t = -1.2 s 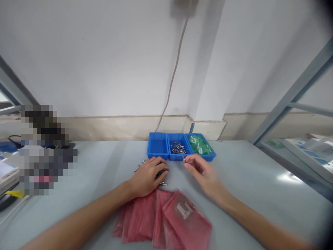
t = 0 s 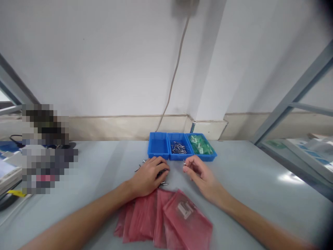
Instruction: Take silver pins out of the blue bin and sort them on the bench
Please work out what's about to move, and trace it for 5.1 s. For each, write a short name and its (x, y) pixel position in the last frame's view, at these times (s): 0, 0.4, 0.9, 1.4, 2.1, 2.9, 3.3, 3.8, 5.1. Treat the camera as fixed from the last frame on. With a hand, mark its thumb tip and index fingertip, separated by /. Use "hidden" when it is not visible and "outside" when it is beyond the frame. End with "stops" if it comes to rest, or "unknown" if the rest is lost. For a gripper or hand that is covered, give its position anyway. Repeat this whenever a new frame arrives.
silver pin: (185, 165) (185, 168) (183, 166) (183, 165) (183, 162) (186, 160) (188, 157) (190, 156) (183, 160)
right hand: (185, 166)/(186, 169) (183, 169)/(187, 171) (186, 166)/(182, 169) (184, 167)/(183, 169) (186, 164)/(181, 166) (189, 162)/(185, 162) (190, 159)/(185, 161) (192, 157)/(188, 159) (185, 163)/(182, 165)

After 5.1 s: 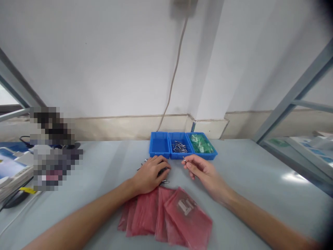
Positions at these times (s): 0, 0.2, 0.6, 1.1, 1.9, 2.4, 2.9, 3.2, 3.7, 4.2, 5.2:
silver pin: hidden hidden hidden (165, 181) (170, 184) (173, 180) (177, 174) (183, 170) (184, 164) (186, 163) (187, 160)
right hand: (186, 162)/(183, 163) (185, 161)/(187, 165) (189, 152)/(185, 152) (176, 184)/(163, 183) (176, 183)/(175, 186) (181, 179)/(176, 182) (184, 176)/(183, 179) (184, 171)/(179, 173) (184, 166)/(180, 161) (188, 161)/(183, 163) (190, 158)/(189, 166)

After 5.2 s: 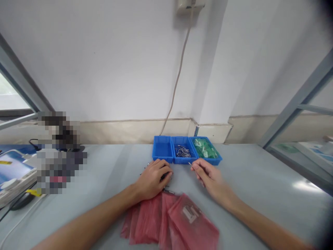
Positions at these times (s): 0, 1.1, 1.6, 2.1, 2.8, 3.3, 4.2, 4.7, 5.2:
silver pin: (170, 192) (170, 192) (170, 192) (170, 192) (170, 192) (172, 191) (177, 185) (183, 181) (189, 169)
right hand: (194, 163)/(192, 171) (191, 164)/(190, 166) (188, 169)/(190, 172) (189, 165)/(189, 168) (191, 162)/(188, 157) (182, 191)/(168, 191) (185, 187)/(179, 190) (187, 179)/(188, 184) (192, 167)/(189, 169)

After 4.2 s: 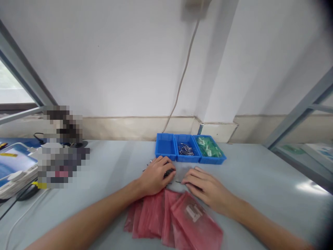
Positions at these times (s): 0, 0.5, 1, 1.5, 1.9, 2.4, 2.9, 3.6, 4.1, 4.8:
silver pin: (180, 183) (186, 179) (193, 167) (194, 166) (191, 167) (194, 160) (194, 160) (193, 164) (194, 164) hidden
left hand: (175, 172)/(175, 172) (175, 173)/(176, 172) (176, 174)/(177, 174) (177, 175)/(175, 177) (180, 181)/(175, 177) (180, 182)/(175, 178) (179, 180)/(174, 178) (178, 179)/(176, 177) (177, 178)/(175, 175) (178, 176)/(174, 173)
right hand: (188, 185)/(182, 187) (191, 177)/(191, 182) (196, 166)/(192, 167) (195, 165)/(197, 169) (192, 167)/(197, 170) (196, 162)/(195, 167) (195, 163)/(196, 168) (193, 166)/(196, 169) (195, 163)/(194, 167) (198, 158)/(192, 158)

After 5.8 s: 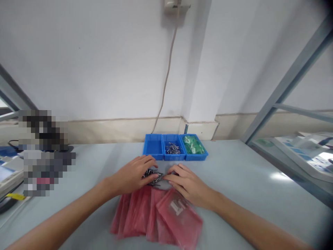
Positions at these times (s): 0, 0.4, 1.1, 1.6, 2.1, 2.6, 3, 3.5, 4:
left hand: (157, 175)/(159, 168) (154, 184)/(155, 170) (149, 182)/(152, 168) (147, 186)/(151, 166) (142, 187)/(146, 162) (145, 184)/(149, 164) (149, 186)/(151, 167) (157, 186)/(155, 169) (159, 189)/(156, 168)
right hand: (172, 182)/(163, 181) (170, 182)/(168, 181) (172, 177)/(172, 180) (173, 176)/(171, 180) (175, 175)/(169, 179) (172, 183)/(165, 187) (169, 184)/(163, 187) (170, 184)/(166, 187) (169, 187)/(164, 191)

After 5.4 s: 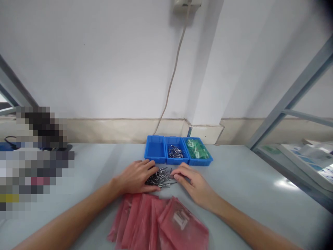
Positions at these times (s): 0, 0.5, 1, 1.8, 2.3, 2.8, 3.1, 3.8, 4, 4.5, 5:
silver pin: (172, 174) (174, 174) (175, 171) (176, 171) (181, 170) (182, 167) stops
left hand: (160, 191)/(159, 171) (159, 190)/(159, 172) (160, 190)/(159, 172) (160, 189)/(158, 172) (160, 187)/(151, 177) (153, 172)/(147, 179) (147, 175)/(146, 184) (149, 171)/(151, 174) (148, 171)/(155, 174) (148, 170)/(155, 172) (149, 177)/(143, 183)
right hand: (176, 174)/(171, 177) (177, 172)/(175, 178) (177, 172)/(175, 175) (178, 171)/(181, 173) (183, 163)/(188, 178) (182, 165)/(183, 172) stops

